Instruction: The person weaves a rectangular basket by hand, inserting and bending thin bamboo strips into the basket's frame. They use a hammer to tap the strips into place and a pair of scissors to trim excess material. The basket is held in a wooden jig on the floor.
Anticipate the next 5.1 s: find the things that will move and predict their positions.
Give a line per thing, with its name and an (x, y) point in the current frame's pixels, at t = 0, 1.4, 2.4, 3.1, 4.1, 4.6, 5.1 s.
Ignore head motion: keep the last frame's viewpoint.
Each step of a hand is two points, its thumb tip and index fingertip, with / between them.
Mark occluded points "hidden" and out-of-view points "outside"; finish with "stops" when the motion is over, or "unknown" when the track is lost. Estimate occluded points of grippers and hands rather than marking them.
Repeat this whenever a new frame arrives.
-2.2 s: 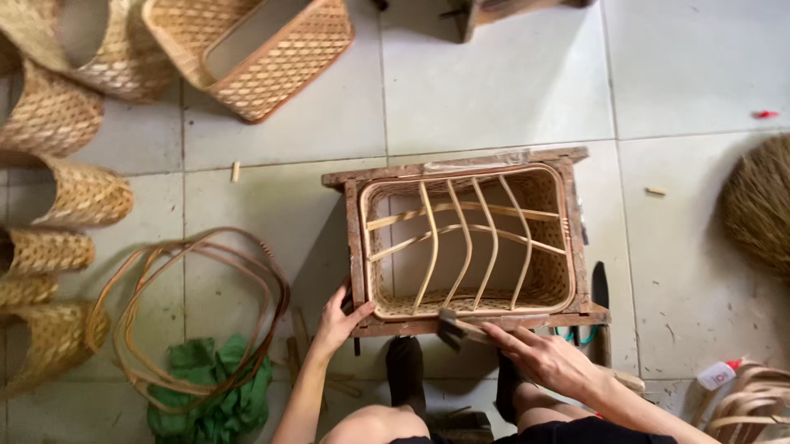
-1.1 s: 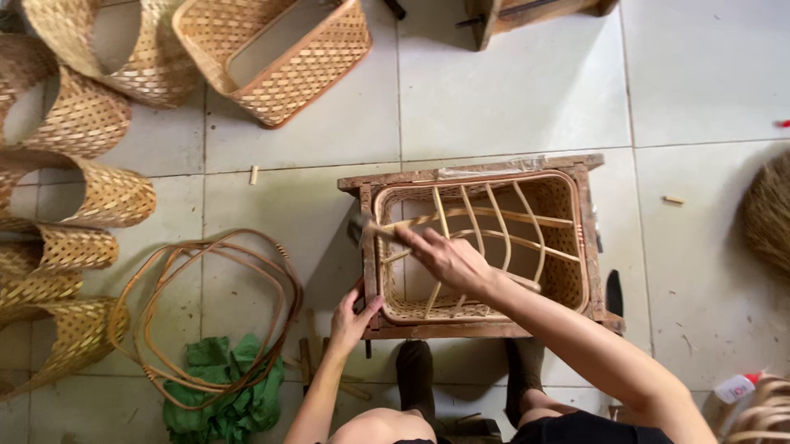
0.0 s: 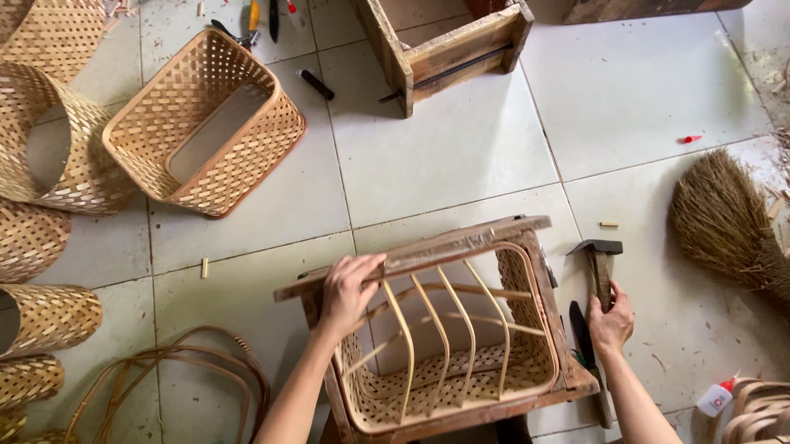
hammer: (602, 290) (610, 314) stops
unfinished rectangular woven basket: (444, 335) (444, 335) (437, 329) (444, 326) (443, 325) (436, 324) (432, 325)
bunch of short bamboo strips: (457, 333) (457, 333) (454, 319) (444, 333) (430, 351) (646, 321) (650, 322)
left hand: (379, 282)/(384, 258) (375, 279)/(380, 256) (376, 274)/(385, 267) (372, 263)/(384, 261) (376, 266)/(372, 257) (412, 253)/(413, 248) (408, 265)/(414, 261)
right hand: (591, 286)/(614, 267) (576, 259)/(567, 240) (459, 262)/(461, 265) (424, 275)/(431, 270) (416, 286)/(413, 282) (607, 270)/(617, 270) (615, 286)/(622, 275)

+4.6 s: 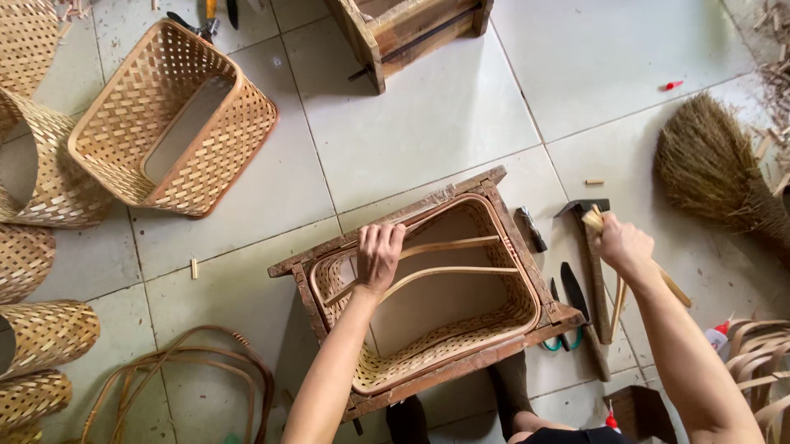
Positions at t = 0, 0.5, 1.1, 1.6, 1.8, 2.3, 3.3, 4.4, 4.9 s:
wooden jig frame: (426, 296) (420, 298) (410, 300) (413, 303) (416, 300) (416, 300) (421, 305) stops
unfinished rectangular woven basket: (426, 296) (421, 298) (410, 303) (415, 304) (418, 300) (419, 300) stops
green-handled scissors: (559, 323) (559, 323) (559, 323) (558, 329) (582, 328) (496, 214) (472, 201) (470, 204) (462, 205)
left hand: (396, 229)/(397, 224) (394, 241)/(399, 237) (403, 270)/(405, 247) (401, 272)/(405, 248) (402, 269)/(405, 245) (401, 270)/(407, 252) (406, 271)/(410, 254) stops
right hand: (593, 225)/(604, 224) (603, 241)/(610, 229) (572, 325)/(579, 306) (560, 329)/(564, 306) (570, 317)/(575, 304) (493, 225)/(498, 195) (471, 217)/(459, 189) (461, 222)/(461, 196) (456, 224)/(457, 192)

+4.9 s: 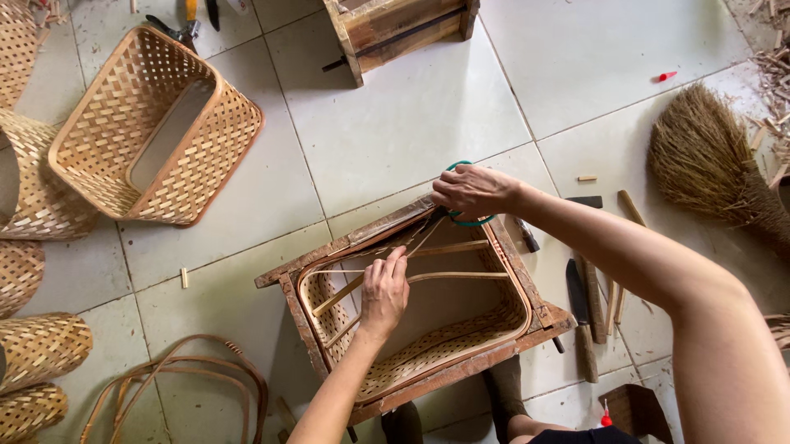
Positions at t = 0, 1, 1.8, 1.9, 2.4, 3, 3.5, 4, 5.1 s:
green-handled scissors: (452, 207) (441, 210) (436, 213) (436, 213) (430, 220) (428, 221) (411, 221) (418, 223) (399, 232)
left hand: (401, 276)/(400, 256) (400, 277)/(396, 252) (402, 274)/(397, 251) (402, 274)/(397, 250) (402, 273)/(398, 251) (404, 273)/(400, 255) (410, 275)/(402, 258) (412, 278)/(402, 264) (418, 284)/(404, 283)
right hand: (448, 225)/(447, 193) (445, 222)/(438, 195) (439, 225)/(435, 198) (434, 220)/(436, 202) (434, 230)/(420, 199) (430, 224)/(426, 198) (424, 233)/(410, 203) (409, 229)/(411, 211) (400, 241)/(398, 221)

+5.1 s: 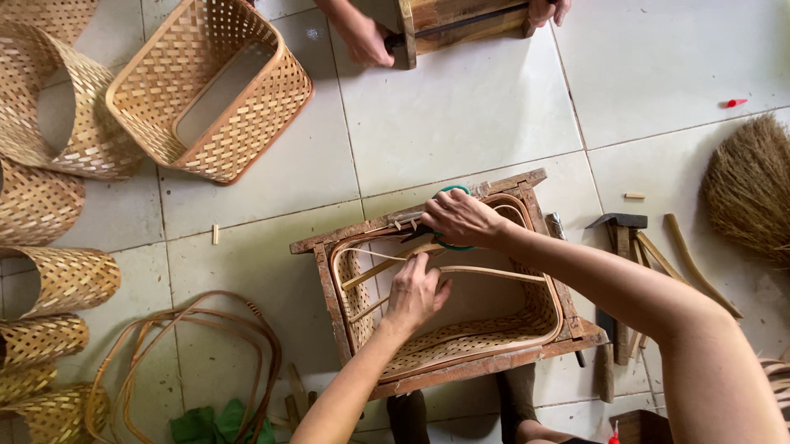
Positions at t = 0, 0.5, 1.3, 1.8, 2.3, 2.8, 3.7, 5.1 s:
wooden jig frame: (447, 294) (447, 292) (447, 291) (445, 295) (419, 297) (431, 295) (452, 279) (454, 278)
unfinished rectangular woven basket: (448, 292) (448, 291) (448, 290) (446, 295) (420, 297) (432, 295) (453, 279) (455, 278)
green-handled scissors: (436, 226) (436, 225) (423, 228) (515, 200) (574, 264) stops
wooden-handled knife: (605, 345) (605, 345) (605, 345) (605, 345) (605, 345) (628, 349) (428, 216) (446, 211)
left hand: (446, 281)/(432, 278) (448, 281)/(431, 279) (452, 282)/(431, 282) (431, 260)/(427, 235) (420, 261)/(419, 236) (415, 262)/(424, 237) (439, 250)/(434, 235) (435, 249)/(429, 228)
right hand: (434, 235)/(435, 214) (428, 227)/(431, 214) (413, 229)/(418, 219) (514, 190)/(519, 183) (595, 287)/(602, 275) (610, 326)/(614, 304) (401, 223)/(399, 220) (425, 219)/(427, 213)

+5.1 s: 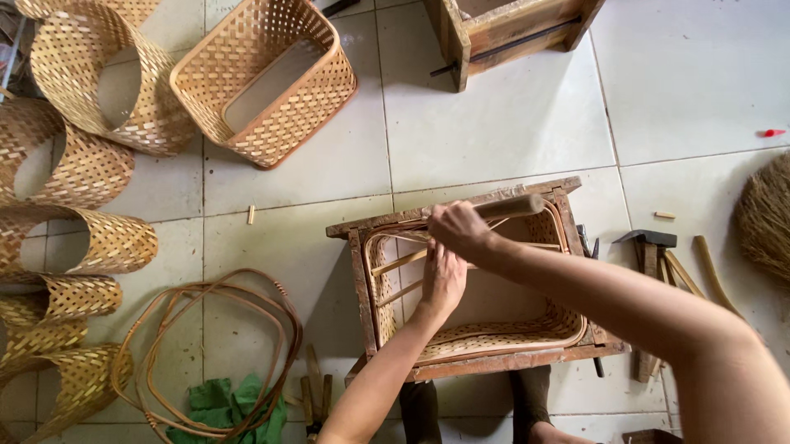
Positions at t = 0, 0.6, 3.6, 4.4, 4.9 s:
wooden jig frame: (475, 284) (472, 293) (474, 286) (474, 286) (464, 304)
unfinished rectangular woven basket: (476, 284) (473, 293) (473, 285) (473, 285) (466, 305)
wooden-handled knife: (481, 213) (517, 203) hidden (675, 371) (714, 370)
rattan rim hoops: hidden hidden outside (291, 59) (326, 80)
left hand: (461, 252)/(457, 231) (454, 261)/(456, 233) outside (365, 166)/(344, 125) (512, 397)/(514, 357)
right hand: (453, 222)/(456, 217) (486, 212)/(490, 211) unknown

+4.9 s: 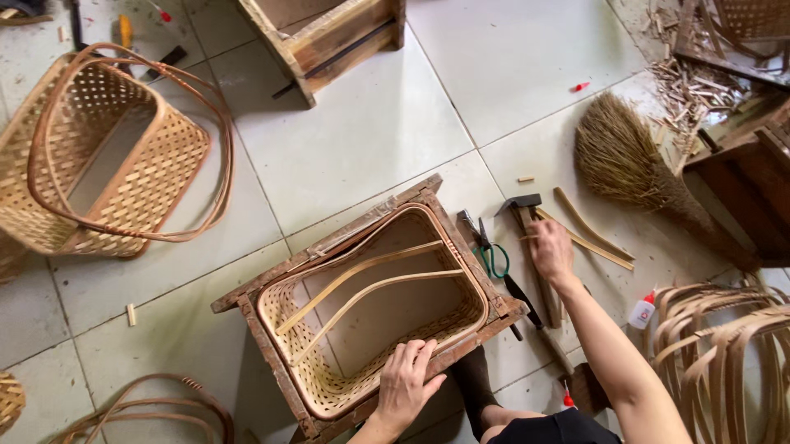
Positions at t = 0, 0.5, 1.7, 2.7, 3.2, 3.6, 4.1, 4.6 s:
short bamboo strip: (585, 243) (587, 234) (433, 273) stops
short bamboo strip: hidden hidden (551, 260) (551, 260) (554, 256) (493, 223) (412, 294) (414, 294)
left hand: (442, 377)/(432, 340) (439, 374)/(433, 339) (375, 262)/(375, 251) (362, 241)/(364, 231) (420, 387)/(411, 359) (419, 387)/(407, 364) (426, 387)/(407, 366) (352, 243)/(347, 237)
right hand: (529, 231)/(531, 217) (541, 199)/(546, 200) (403, 223)/(408, 231) (417, 226)/(404, 222) (547, 202)/(549, 205) (486, 183)/(470, 184) (380, 232)/(380, 240) (378, 236)/(377, 235)

